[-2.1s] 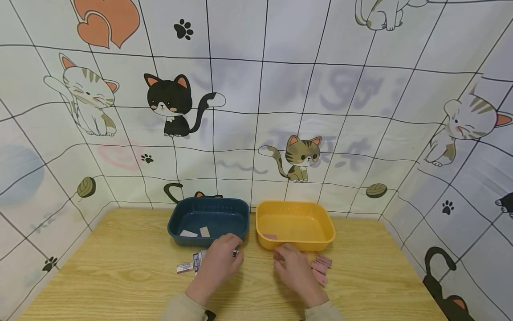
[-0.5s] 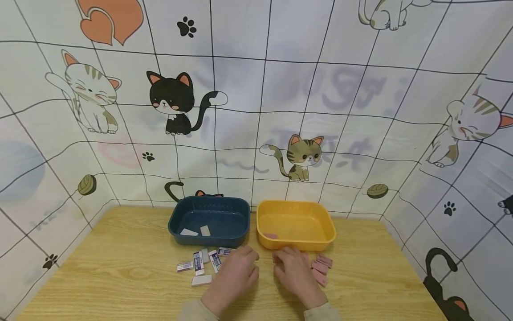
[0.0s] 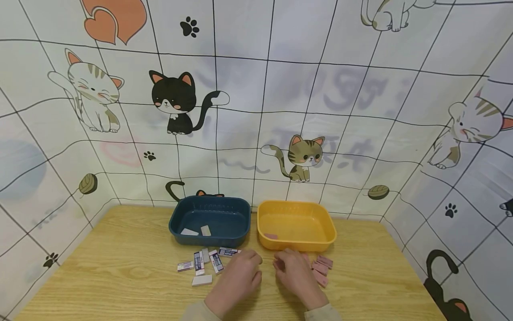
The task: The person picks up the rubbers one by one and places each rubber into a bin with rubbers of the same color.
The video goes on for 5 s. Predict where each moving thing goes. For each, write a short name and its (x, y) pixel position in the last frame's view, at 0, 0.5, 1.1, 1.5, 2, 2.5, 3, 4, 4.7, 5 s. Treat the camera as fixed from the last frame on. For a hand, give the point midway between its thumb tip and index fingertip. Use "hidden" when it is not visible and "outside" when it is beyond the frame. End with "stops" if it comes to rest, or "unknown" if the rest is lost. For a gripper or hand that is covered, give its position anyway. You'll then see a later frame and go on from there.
pink eraser: hidden hidden hidden (284, 260) (290, 248) (291, 236) (288, 233) (283, 236) stops
left hand: (263, 269) (265, 273) (265, 273) (267, 271) (271, 268) (274, 265) (276, 265) (273, 265) stops
right hand: (277, 265) (281, 274) (282, 272) (287, 262) (293, 251) (294, 239) (292, 234) (287, 236) stops

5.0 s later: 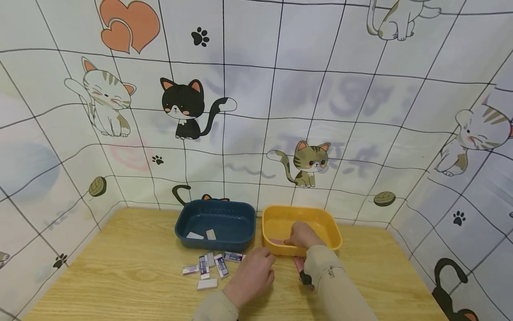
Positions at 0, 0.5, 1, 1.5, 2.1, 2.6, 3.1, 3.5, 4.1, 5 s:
left hand: (275, 269) (270, 269) (262, 268) (249, 263) (229, 261) (218, 262) (211, 265) stops
right hand: (291, 241) (294, 241) (295, 241) (291, 232) (289, 241) (283, 245) (276, 250) (273, 255) (270, 259) (261, 267)

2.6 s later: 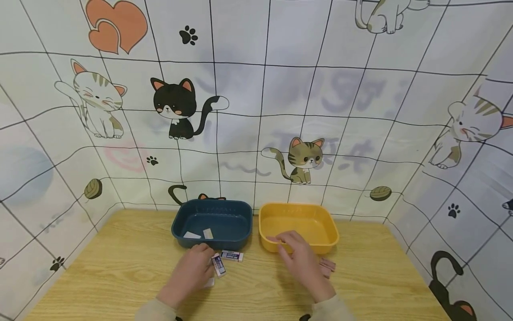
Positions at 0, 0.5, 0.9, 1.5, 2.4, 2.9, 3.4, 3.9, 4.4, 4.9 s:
white eraser with blue sleeve: (200, 265) (200, 265) (200, 265) (199, 266) (201, 263) (204, 262) (208, 255) (214, 249) (219, 239) (222, 233)
left hand: (215, 261) (208, 264) (208, 268) (208, 269) (208, 266) (211, 264) (213, 257) (219, 252) (225, 241) (226, 236)
right hand: (279, 242) (272, 247) (268, 253) (266, 256) (257, 264) (256, 265) (254, 265) (254, 266) (253, 264) (250, 261)

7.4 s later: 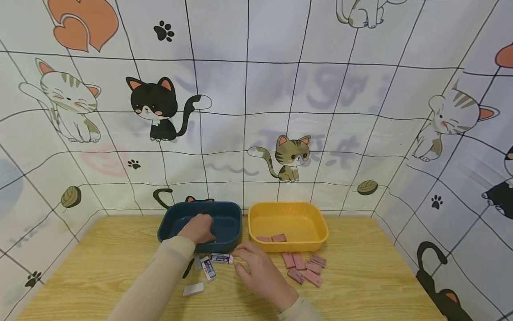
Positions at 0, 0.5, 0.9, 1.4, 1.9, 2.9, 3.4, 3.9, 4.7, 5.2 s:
left hand: (215, 236) (213, 234) (211, 233) (215, 229) (222, 232) (233, 246) (237, 252) (244, 257) (253, 266) (258, 271)
right hand: (236, 261) (237, 262) (240, 261) (247, 260) (257, 259) (270, 255) (281, 252) (286, 255) (292, 272) (293, 277)

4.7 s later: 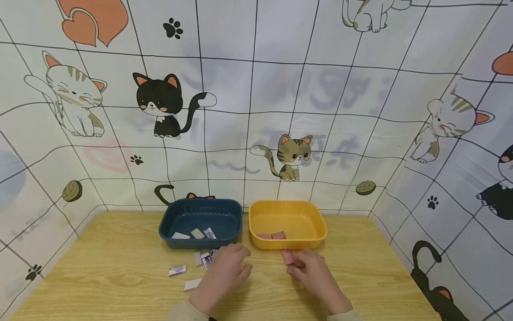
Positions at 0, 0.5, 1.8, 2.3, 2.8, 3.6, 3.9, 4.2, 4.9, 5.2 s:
pink eraser: (293, 270) (293, 270) (294, 267) (298, 253) (300, 242) (297, 231) (296, 229) (294, 231) (291, 235) (290, 236)
left hand: (254, 262) (259, 267) (265, 272) (269, 271) (275, 271) (283, 270) (283, 272) stops
right hand: (292, 269) (293, 274) (294, 274) (303, 260) (302, 246) (301, 235) (300, 234) (296, 234) stops

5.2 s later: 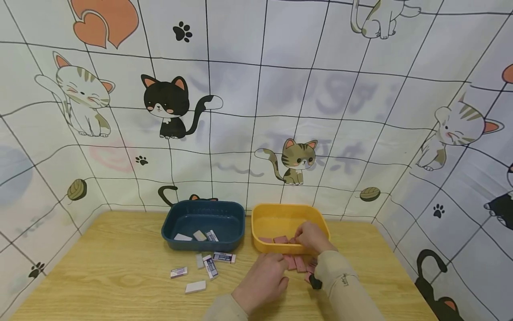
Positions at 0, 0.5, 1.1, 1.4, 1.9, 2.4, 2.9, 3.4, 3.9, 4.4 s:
left hand: (288, 279) (286, 276) (277, 275) (270, 271) (258, 268) (246, 267) (233, 265) (223, 268) (218, 269) (218, 270)
right hand: (298, 241) (298, 240) (302, 237) (297, 238) (288, 242) (281, 248) (274, 253) (268, 258) (264, 264) (263, 266)

